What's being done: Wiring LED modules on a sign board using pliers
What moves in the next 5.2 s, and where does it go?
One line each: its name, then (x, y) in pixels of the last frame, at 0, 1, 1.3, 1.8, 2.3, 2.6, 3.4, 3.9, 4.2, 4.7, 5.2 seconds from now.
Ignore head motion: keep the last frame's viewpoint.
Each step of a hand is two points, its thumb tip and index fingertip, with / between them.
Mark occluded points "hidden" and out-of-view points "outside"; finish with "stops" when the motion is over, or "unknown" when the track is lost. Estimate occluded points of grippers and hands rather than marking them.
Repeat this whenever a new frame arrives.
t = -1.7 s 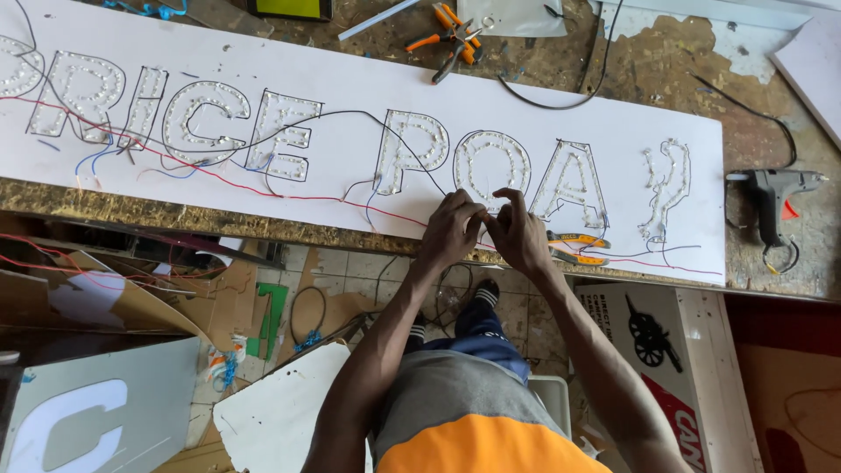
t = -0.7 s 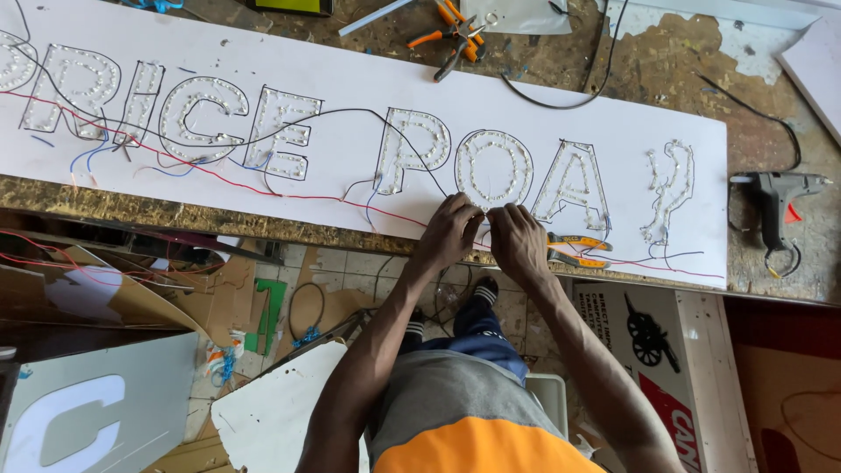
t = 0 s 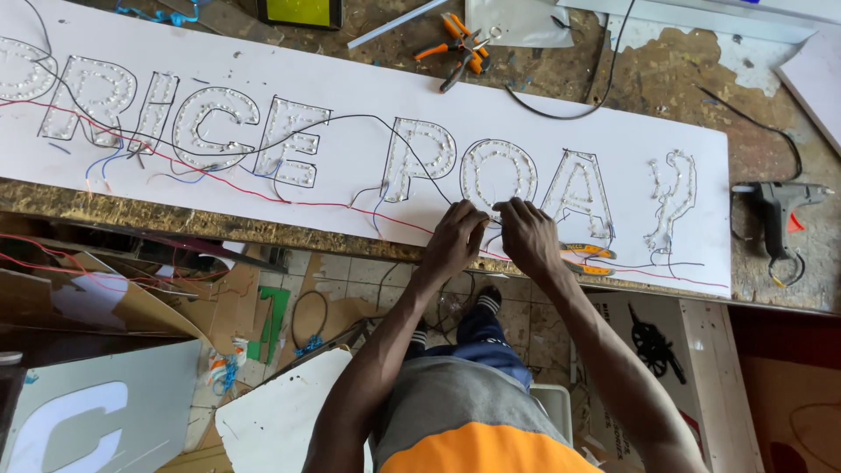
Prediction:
right hand: (505, 218)/(495, 211) (496, 223)/(494, 229) (494, 218)/(490, 220) (491, 220)/(490, 219) (490, 218)/(485, 220) (489, 221)/(491, 221) (500, 233)/(492, 227) stops

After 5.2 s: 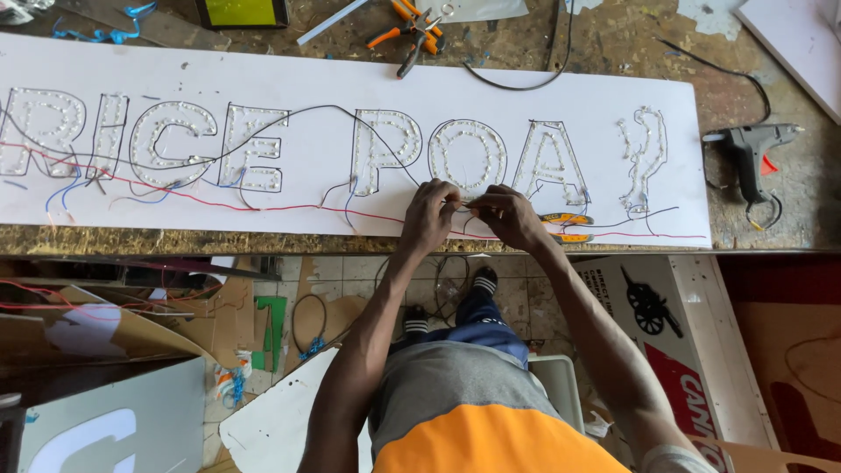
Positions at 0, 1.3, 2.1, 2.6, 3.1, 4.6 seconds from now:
orange and black combination pliers: (559, 226) (559, 226) (559, 226) (559, 226) (559, 226) (530, 217)
left hand: (458, 203)/(457, 206) (459, 204)/(455, 209) (459, 206)/(455, 209) (457, 207)/(454, 210) (456, 206)/(452, 210) (414, 209)/(416, 201)
right hand: (473, 211)/(471, 208) (491, 204)/(489, 206) (512, 211)/(509, 207) (522, 215)/(516, 209) (539, 211)/(526, 205) (532, 230)/(532, 203)

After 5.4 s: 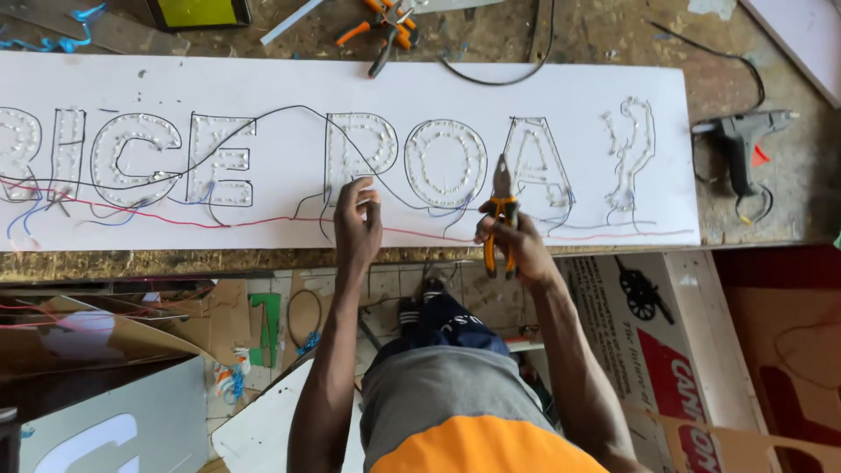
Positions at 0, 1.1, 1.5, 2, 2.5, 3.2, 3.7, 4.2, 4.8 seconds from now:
orange and black combination pliers: (502, 214) (411, 190) (409, 192) (417, 197) (411, 196) (413, 197) (428, 192) (390, 218) (415, 227)
long black wire: (338, 127) (301, 127) (259, 140) (299, 122) (304, 162) (277, 185) (248, 183) (253, 176) (273, 170)
left hand: (372, 201)/(372, 182) (343, 165)/(340, 164) (302, 161)/(293, 159) (371, 196)/(374, 188) (364, 215)/(368, 214) (321, 205)/(316, 204) (301, 204)/(300, 207) (312, 211)/(316, 204) (333, 215)/(337, 201)
right hand: (485, 220)/(479, 207) (415, 209)/(419, 187) (412, 209)/(416, 187) (418, 213)/(428, 195) (426, 215)/(426, 195) (423, 211)/(425, 196) (408, 206)/(413, 180) (378, 218)/(385, 199) (403, 230)/(407, 209)

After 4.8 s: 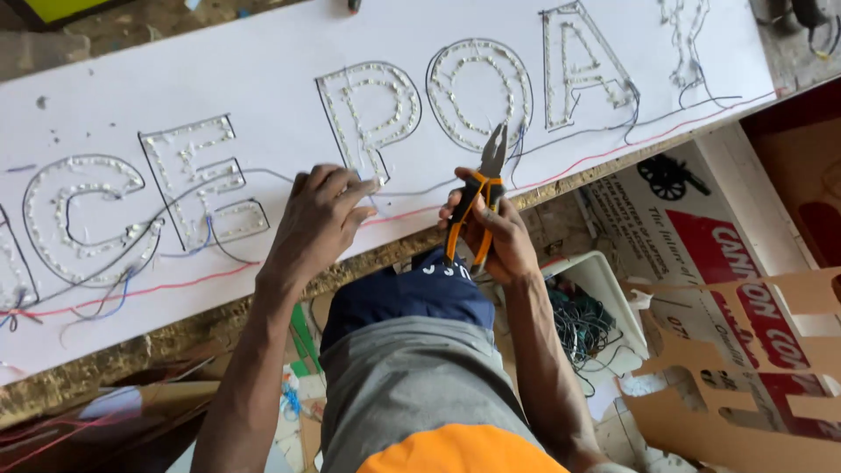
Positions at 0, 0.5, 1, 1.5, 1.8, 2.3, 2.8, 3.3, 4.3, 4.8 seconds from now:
orange and black combination pliers: (482, 191) (475, 214) (434, 239) (432, 226) (440, 223) (444, 199) (443, 197) (443, 197) (489, 225) (505, 182)
long black wire: (286, 180) (298, 176) (294, 173) (297, 175) (305, 179) (273, 81) (306, 96) (297, 130) (318, 153) (310, 154)
left hand: (373, 209)/(372, 191) (388, 193)/(386, 185) (383, 181)/(385, 180) (391, 193)/(394, 193) (392, 214)/(387, 204) (379, 148)/(406, 143) (379, 146)/(400, 148) (432, 183)/(433, 171) (415, 163)/(417, 165) (398, 167)/(400, 172)
right hand: (474, 199)/(459, 171) (459, 246)/(457, 191) (427, 271)/(412, 232) (420, 253)/(408, 210) (424, 231)/(419, 221) (432, 234)/(425, 207) (417, 218)/(423, 186) (422, 224)/(423, 200) (488, 249)/(454, 195) (451, 203)/(444, 178)

